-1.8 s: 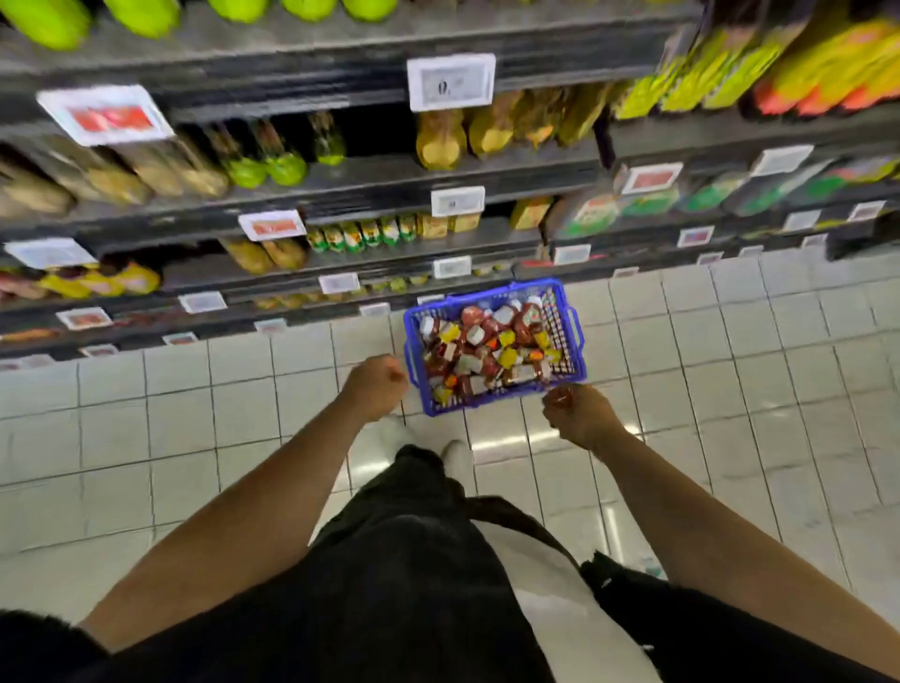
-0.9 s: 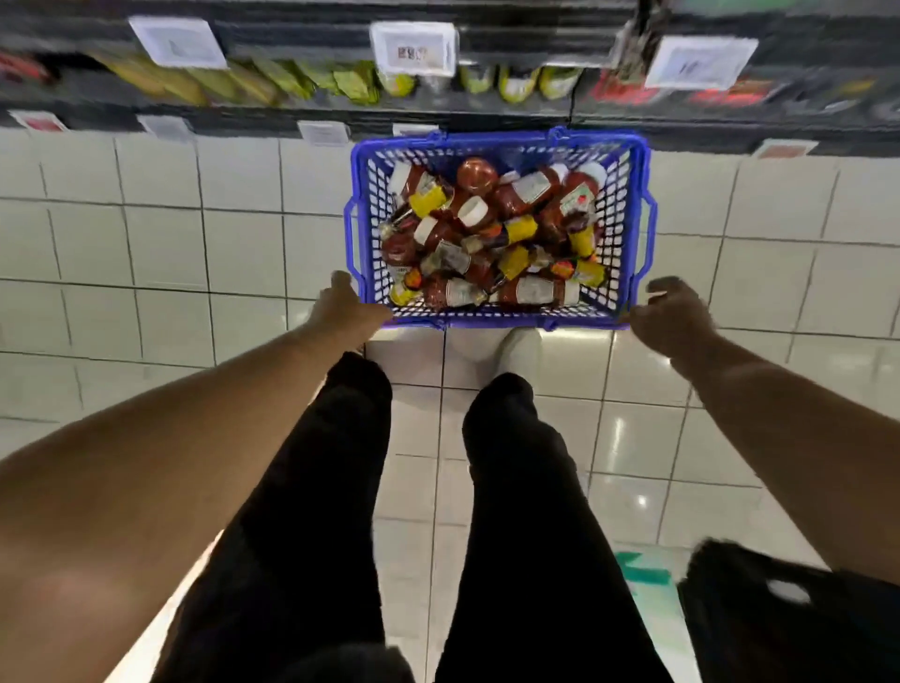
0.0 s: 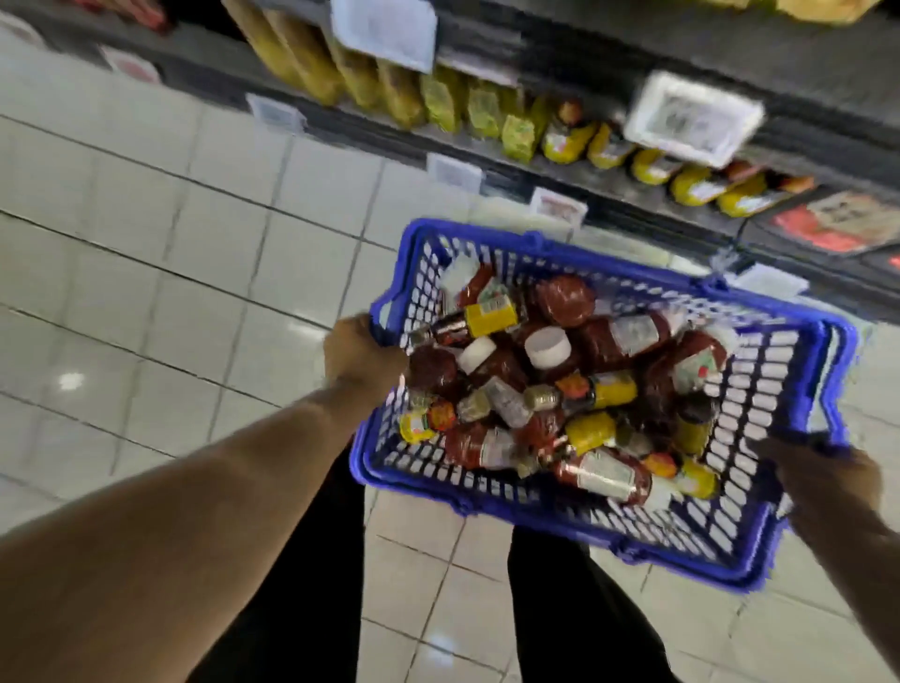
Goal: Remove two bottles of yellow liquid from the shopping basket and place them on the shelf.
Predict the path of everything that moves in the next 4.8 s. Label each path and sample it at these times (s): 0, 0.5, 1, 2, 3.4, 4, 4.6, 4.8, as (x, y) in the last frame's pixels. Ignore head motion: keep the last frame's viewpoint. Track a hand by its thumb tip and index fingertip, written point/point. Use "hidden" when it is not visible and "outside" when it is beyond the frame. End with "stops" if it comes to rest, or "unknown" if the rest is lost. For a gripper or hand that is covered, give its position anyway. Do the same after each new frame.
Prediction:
blue plastic shopping basket: (593, 401) (292, 404) (260, 254) (294, 253) hidden hidden hidden hidden
small yellow-label oil bottle: (471, 321) (471, 321) (471, 321) (245, 212) hidden hidden hidden hidden
small yellow-label oil bottle: (586, 391) (586, 391) (586, 391) (299, 282) hidden hidden hidden hidden
left hand: (389, 355)/(379, 351) (27, 322)/outside (82, 241)/(48, 227) (210, 225)/(212, 178) unknown
right hand: (752, 438)/(771, 443) (505, 478)/(536, 483) (370, 304)/(397, 305) (262, 234)/(297, 257) unknown

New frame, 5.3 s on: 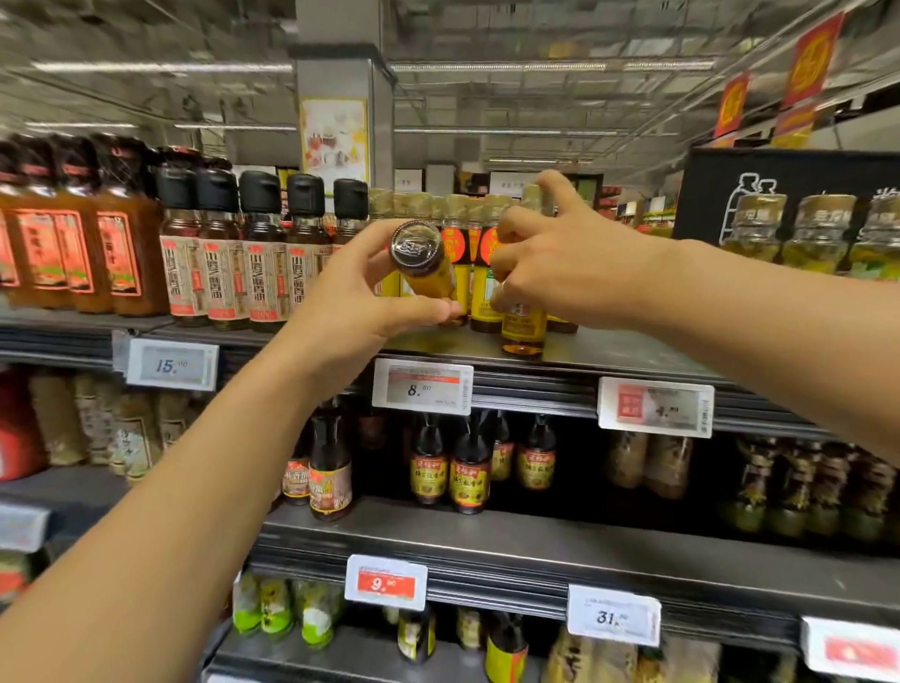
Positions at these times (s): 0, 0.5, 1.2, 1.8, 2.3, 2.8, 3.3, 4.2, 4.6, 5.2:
small yellow-label oil bottle: (426, 268) (436, 280) (425, 265) (427, 266) (425, 263) (429, 265) (412, 262) (390, 257) stops
small yellow-label oil bottle: (525, 282) (528, 270) (498, 268) (495, 268) (488, 267) (478, 267) (473, 267) (435, 263) stops
left hand: (451, 312)/(442, 249) (447, 298)/(428, 236) (448, 313)/(419, 232) (455, 312)/(429, 259) (453, 317)/(441, 276) (457, 320)/(427, 273) (436, 324)/(398, 279) (410, 315)/(387, 298) (409, 315)/(382, 295) (402, 312)/(376, 295)
right hand: (527, 298)/(505, 302) (529, 309)/(564, 267) (467, 307)/(510, 259) (468, 309)/(504, 261) (468, 305)/(495, 268) (461, 310)/(488, 270) (449, 313)/(486, 257) (428, 305)/(452, 265) (429, 304)/(451, 261) (421, 308)/(449, 273)

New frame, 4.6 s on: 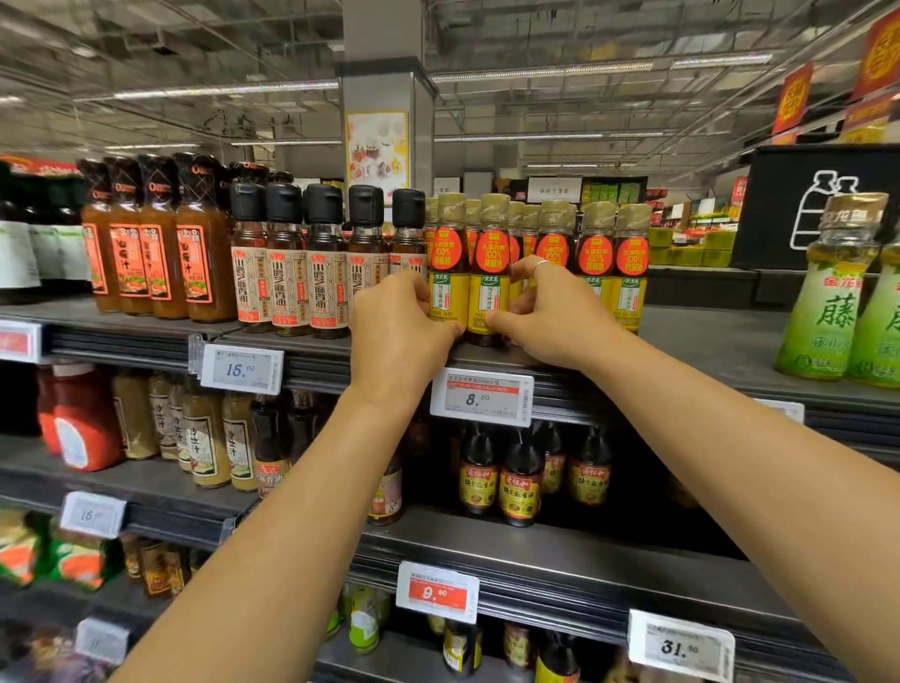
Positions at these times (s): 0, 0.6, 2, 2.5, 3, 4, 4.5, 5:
small yellow-label oil bottle: (449, 265) (446, 263) hidden hidden hidden hidden hidden (474, 291)
small yellow-label oil bottle: (489, 269) (489, 266) hidden hidden hidden hidden hidden (525, 302)
small yellow-label oil bottle: hidden hidden outside outside outside outside outside (503, 465)
small yellow-label oil bottle: hidden hidden outside outside outside outside outside (677, 553)
left hand: (464, 322)/(438, 302) (457, 319)/(432, 301) outside outside outside outside outside (560, 516)/(540, 425)
right hand: (483, 311)/(505, 267) (477, 315)/(505, 279) outside outside outside outside outside (688, 613)/(626, 573)

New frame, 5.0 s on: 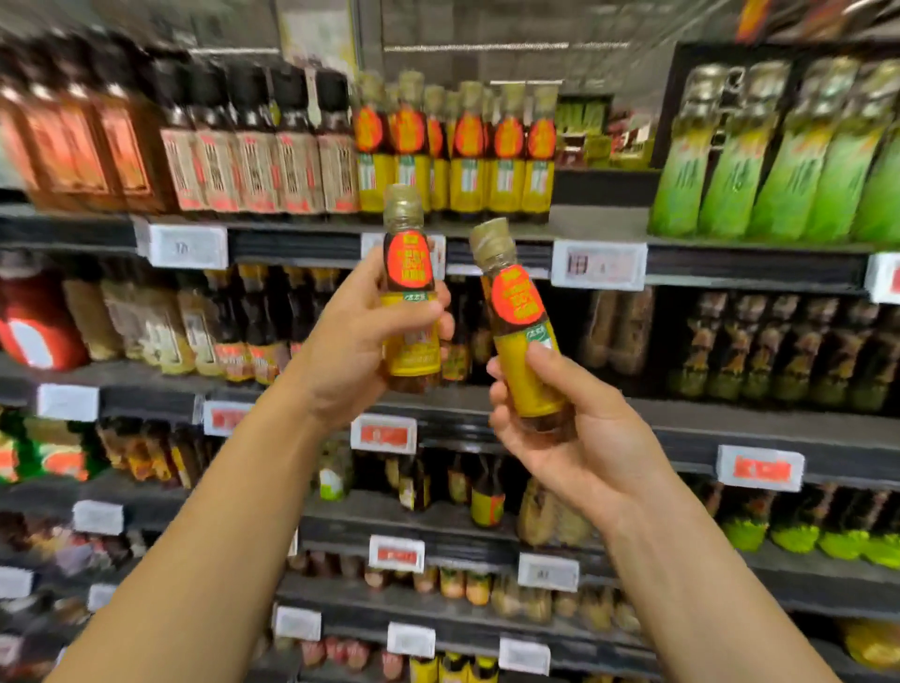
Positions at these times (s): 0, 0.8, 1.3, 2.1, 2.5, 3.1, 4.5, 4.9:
small yellow-label oil bottle: (409, 289) (446, 111) (470, 151) (468, 152) (454, 155) stops
small yellow-label oil bottle: (520, 324) (531, 113) (524, 153) (519, 155) (515, 156) (492, 156) stops
left hand: (445, 311)/(439, 260) (471, 141)/(465, 102) (489, 181)/(478, 139) (483, 132)/(503, 66) (466, 127)/(479, 72) (457, 132)/(473, 68) (436, 126)/(440, 63) (480, 234)/(476, 219)
right hand: (526, 360)/(496, 354) (503, 140)/(518, 141) (497, 189)/(519, 164) (513, 172)/(528, 153) (499, 179)/(527, 148) (477, 184)/(508, 151) (510, 203)/(532, 180) (656, 283)/(659, 267)

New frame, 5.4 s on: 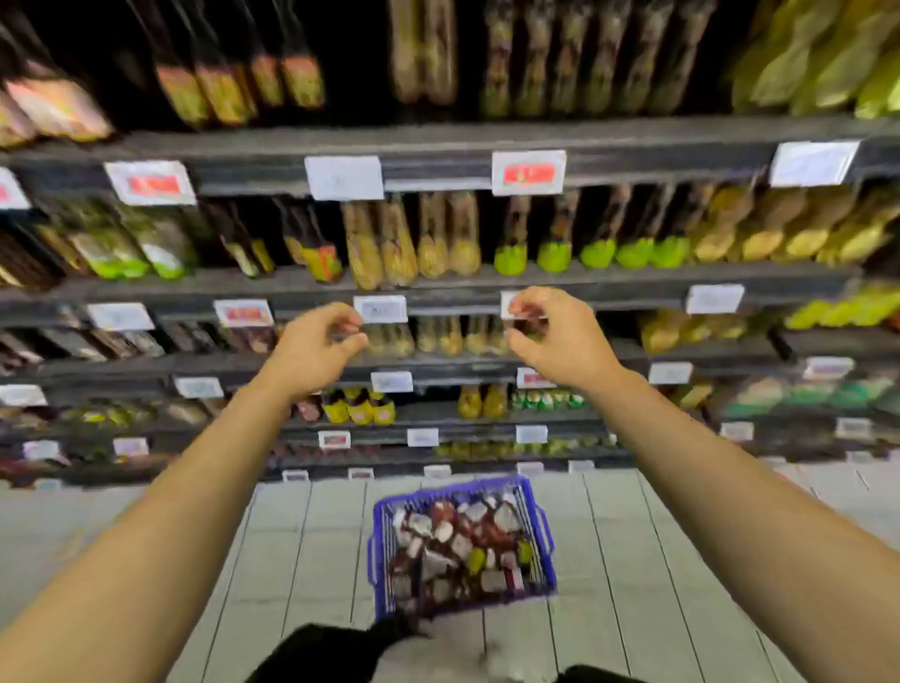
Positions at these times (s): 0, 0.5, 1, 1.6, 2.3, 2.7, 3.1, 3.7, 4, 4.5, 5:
small yellow-label oil bottle: (474, 566) (474, 566) (477, 553) (484, 562) (450, 449) (352, 254) (178, 6) outside outside outside outside
small yellow-label oil bottle: (525, 551) (525, 551) (515, 547) (523, 558) (516, 448) (434, 261) (229, 7) outside outside outside outside
left hand: (361, 341)/(359, 333) (412, 532)/(411, 536) (478, 586)/(482, 554) (474, 576)/(482, 546) (458, 460)/(443, 422) (362, 266)/(345, 206) outside outside outside outside outside
right hand: (509, 335)/(513, 315) (526, 548)/(530, 543) (529, 557)/(517, 536) (523, 547)/(514, 535) (517, 468)/(516, 429) (434, 262)/(419, 216) outside outside outside outside outside

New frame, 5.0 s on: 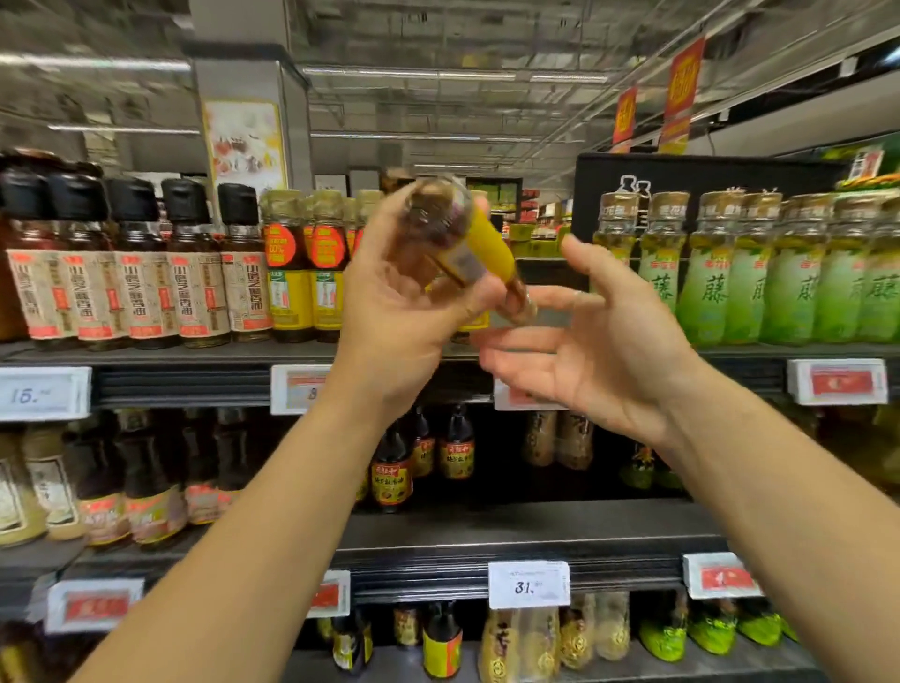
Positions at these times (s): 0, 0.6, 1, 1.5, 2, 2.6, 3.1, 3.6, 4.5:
small yellow-label oil bottle: (471, 253) (563, 219) (527, 269) (522, 270) (497, 267) stops
small yellow-label oil bottle: (471, 270) (474, 268) (471, 269) (466, 269) (454, 269) stops
left hand: (493, 284)/(452, 213) (468, 182)/(484, 157) (494, 213)/(503, 182) (491, 222)/(492, 197) (474, 223)/(475, 191) (473, 226)/(474, 185) (473, 223)/(464, 154) (298, 307)/(274, 286) (283, 304)/(270, 295)
right hand: (548, 253)/(496, 302) (557, 181)/(565, 170) (511, 243)/(518, 212) (506, 270)/(524, 228) (486, 289)/(495, 241) (480, 313)/(488, 250) (475, 311)/(491, 250) (478, 309)/(491, 260) (478, 312)/(486, 278)

